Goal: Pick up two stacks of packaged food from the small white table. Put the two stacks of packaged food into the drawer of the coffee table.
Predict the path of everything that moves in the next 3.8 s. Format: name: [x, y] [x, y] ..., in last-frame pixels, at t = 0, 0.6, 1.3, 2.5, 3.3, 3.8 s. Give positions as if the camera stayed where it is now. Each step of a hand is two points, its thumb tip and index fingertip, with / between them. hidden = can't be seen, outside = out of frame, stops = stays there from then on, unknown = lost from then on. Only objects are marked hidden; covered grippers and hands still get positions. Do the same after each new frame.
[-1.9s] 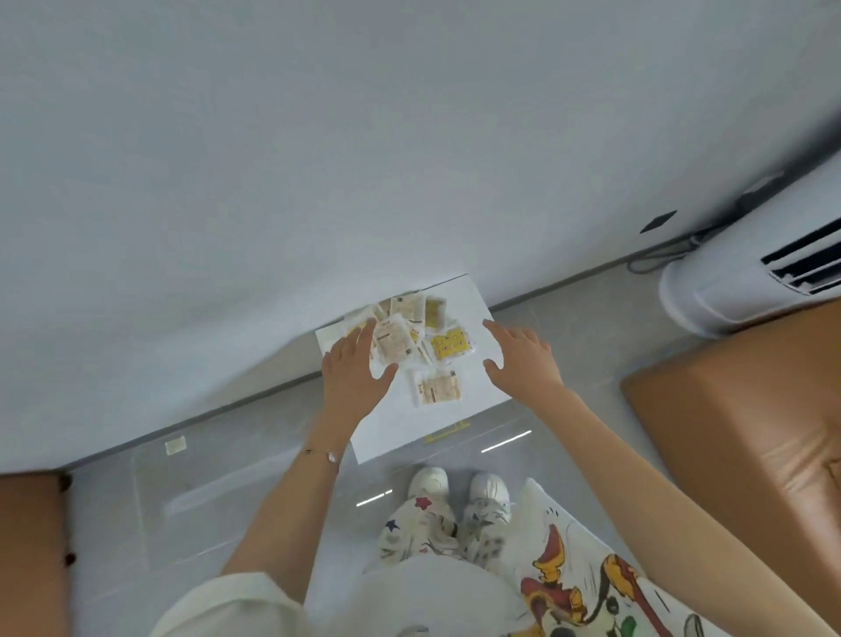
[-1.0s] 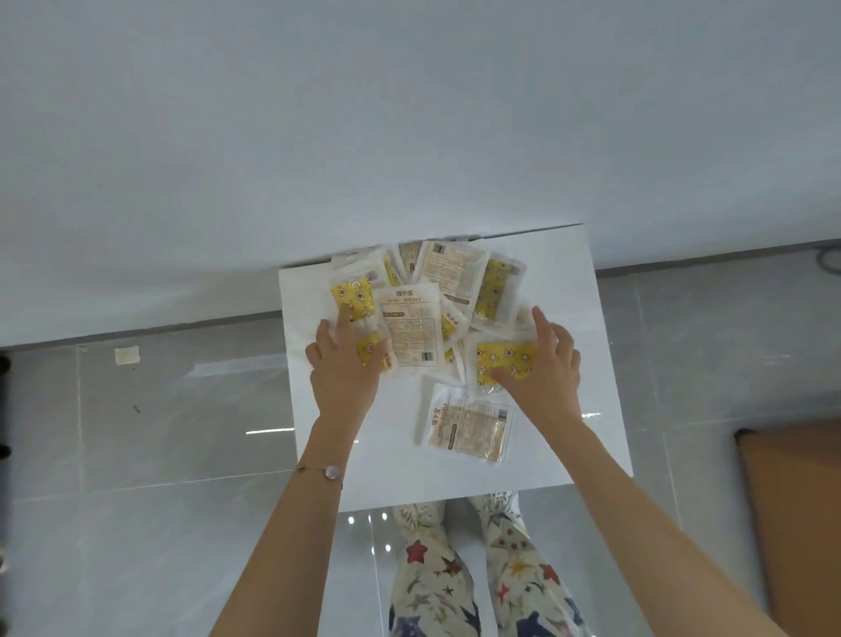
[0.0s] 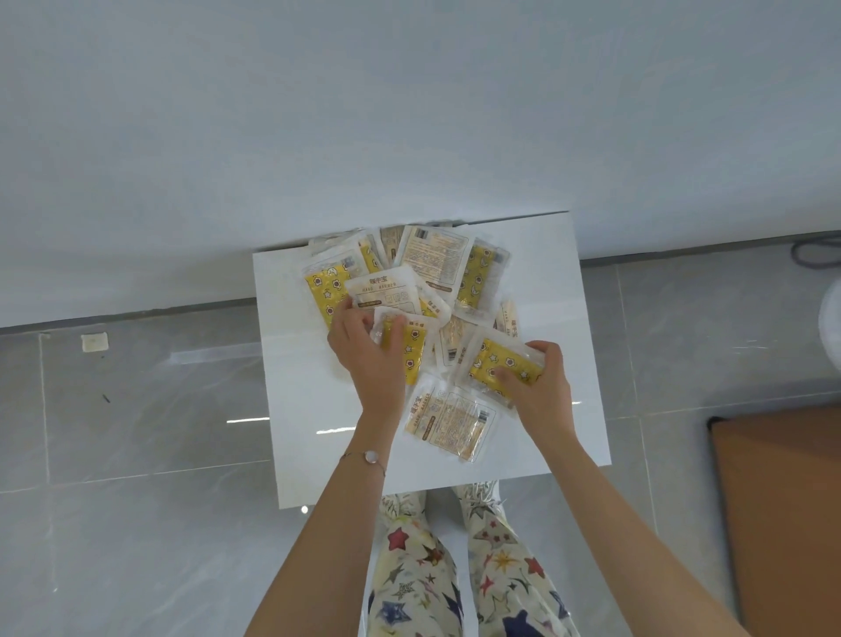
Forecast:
stack of yellow-faced food packets: [398, 335] [398, 336] [336, 383] hidden hidden hidden
stack of yellow-faced food packets: [505, 366] [510, 363] [489, 360] hidden hidden hidden
left hand: [401, 318]/[375, 323] [413, 320]/[365, 276] [324, 354]/[320, 356] unknown
right hand: [496, 367]/[525, 345] [505, 362]/[535, 344] [485, 351]/[514, 331] unknown

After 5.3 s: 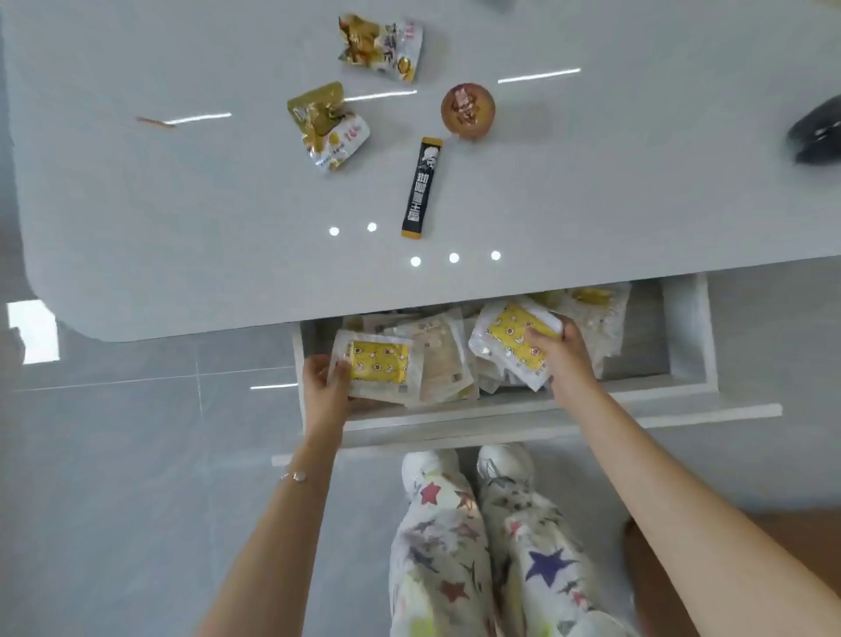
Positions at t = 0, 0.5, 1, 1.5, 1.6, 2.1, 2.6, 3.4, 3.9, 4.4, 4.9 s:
left hand: [343, 361]/[337, 364] [359, 372]/[338, 339] outside unknown
right hand: [521, 330]/[537, 315] [538, 340]/[554, 300] [725, 519]/[607, 136] unknown

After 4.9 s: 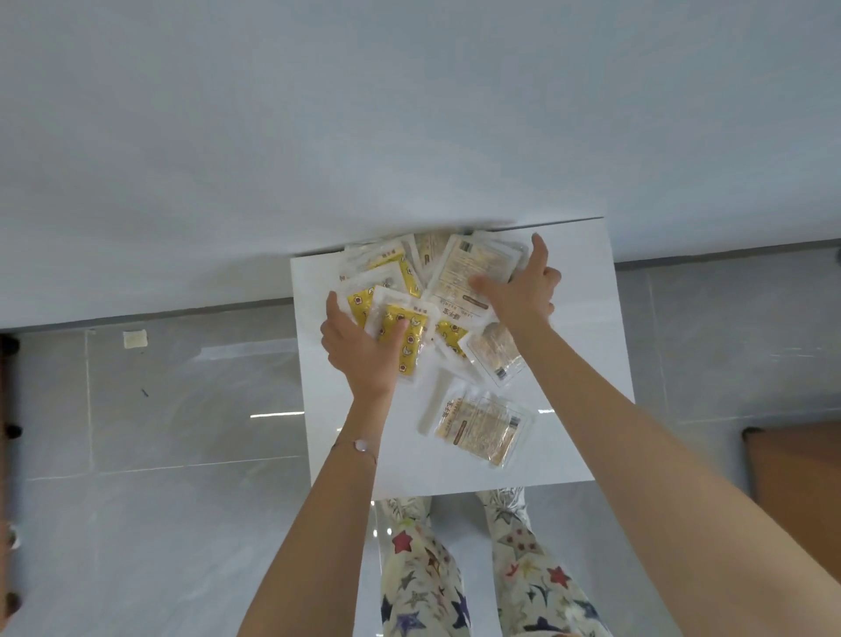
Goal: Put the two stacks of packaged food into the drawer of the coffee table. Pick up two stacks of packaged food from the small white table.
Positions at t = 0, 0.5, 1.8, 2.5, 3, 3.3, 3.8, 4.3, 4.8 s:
stack of yellow-faced food packets: [398, 328] [373, 353] hidden hidden outside outside outside outside outside
stack of white printed food packets: [473, 276] [486, 315] hidden hidden hidden hidden outside outside outside
left hand: [407, 317]/[335, 296] [368, 339]/[335, 331] unknown
right hand: [469, 278]/[532, 238] [493, 314]/[530, 263] unknown

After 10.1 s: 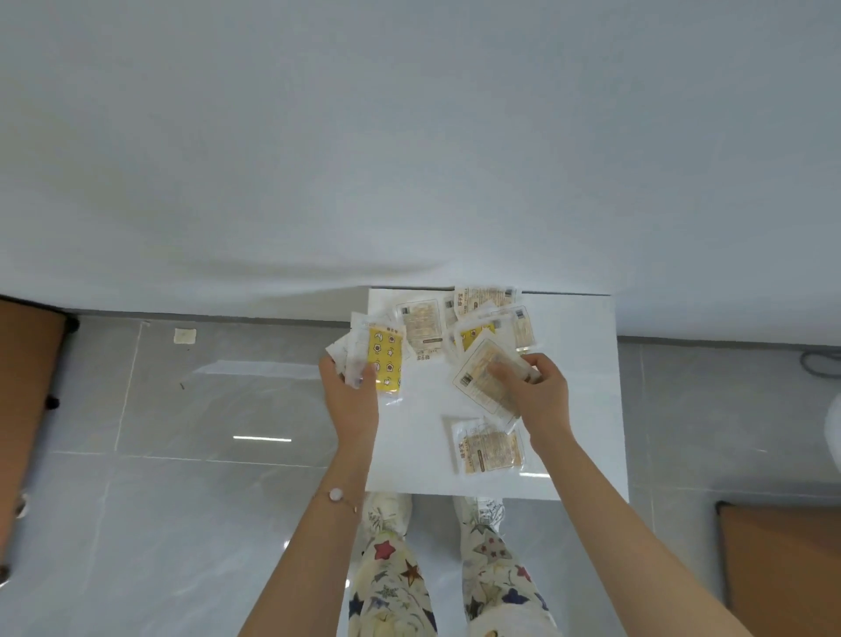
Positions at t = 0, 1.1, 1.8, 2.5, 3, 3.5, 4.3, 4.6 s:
fanned stack of yellow-faced food packets: [376, 356] outside outside outside outside outside outside outside
stack of white printed food packets: [494, 376] outside outside hidden outside outside outside outside
left hand: [370, 363]/[347, 353] outside unknown
right hand: [489, 365]/[505, 367] outside outside unknown

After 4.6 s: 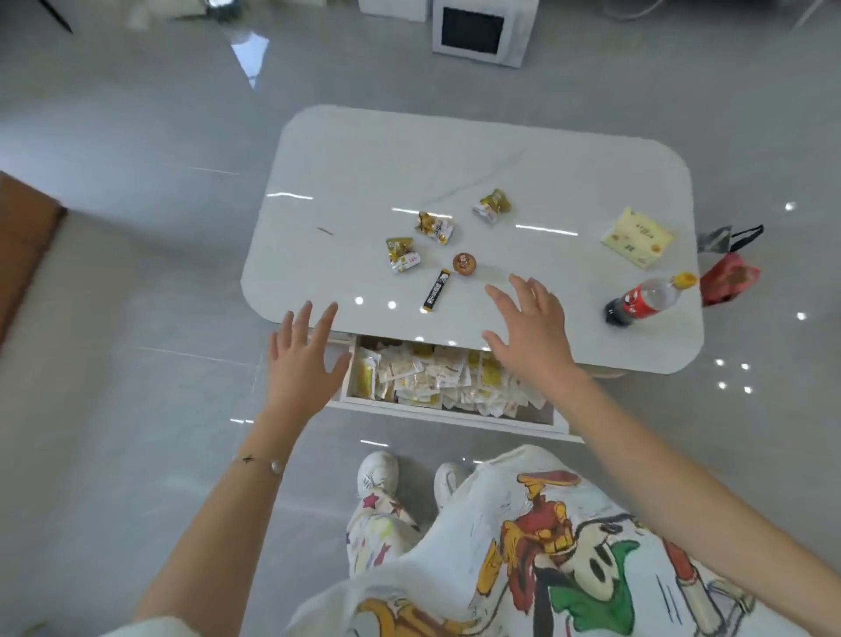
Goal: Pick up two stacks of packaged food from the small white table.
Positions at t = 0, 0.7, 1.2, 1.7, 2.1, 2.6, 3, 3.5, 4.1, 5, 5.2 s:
left hand: [346, 351]/[330, 305] outside outside outside outside outside outside outside outside outside outside
right hand: [486, 325]/[494, 281] [60, 418]/[15, 362] outside outside outside outside outside outside outside outside outside

